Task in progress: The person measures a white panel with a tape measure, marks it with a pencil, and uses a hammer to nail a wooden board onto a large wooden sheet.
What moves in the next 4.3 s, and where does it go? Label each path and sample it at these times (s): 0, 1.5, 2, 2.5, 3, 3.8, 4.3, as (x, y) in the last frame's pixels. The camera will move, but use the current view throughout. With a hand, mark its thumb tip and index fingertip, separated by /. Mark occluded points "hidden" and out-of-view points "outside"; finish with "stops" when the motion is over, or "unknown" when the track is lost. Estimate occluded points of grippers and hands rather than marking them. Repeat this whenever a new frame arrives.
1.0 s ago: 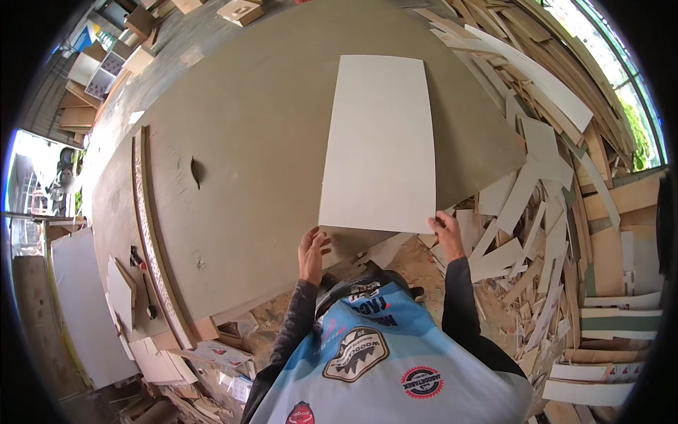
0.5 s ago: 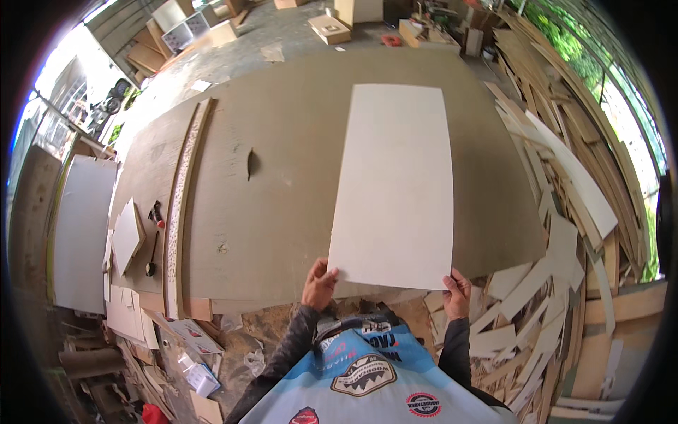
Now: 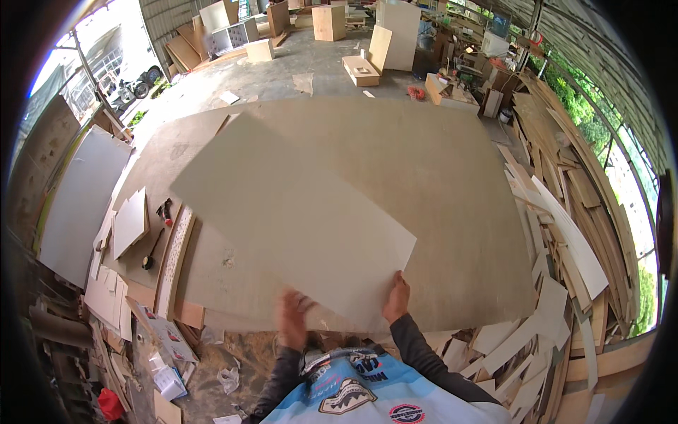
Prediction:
white laminated panel: (295, 217) (258, 274) (251, 272) (257, 263) (258, 248) (259, 236) (266, 225)
left hand: (284, 306)/(289, 289) (209, 295)/(205, 294) (226, 318)/(227, 293) (228, 304)/(230, 282) (229, 288)/(230, 266) (231, 275)/(232, 252) (232, 263)/(234, 241)
right hand: (398, 271)/(387, 271) (345, 282)/(351, 274) (327, 294)/(341, 279) (322, 283)/(335, 269) (288, 295)/(292, 279) (291, 281)/(295, 265) (292, 268)/(296, 252)

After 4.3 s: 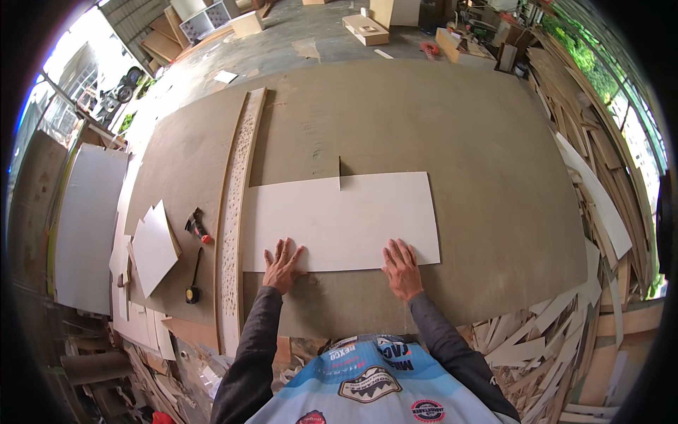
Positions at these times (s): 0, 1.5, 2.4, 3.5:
white laminated panel: (341, 222) (343, 165) (425, 186) (475, 252)
white square cut panel piece: hidden hidden (316, 116) (330, 135)
left hand: (304, 273)/(301, 247) (299, 212)/(299, 188) (300, 170)/(302, 150) (436, 303)/(428, 284)
right hand: (384, 268)/(386, 249) (377, 202)/(380, 186) (410, 227)/(424, 209) (468, 302)/(481, 279)

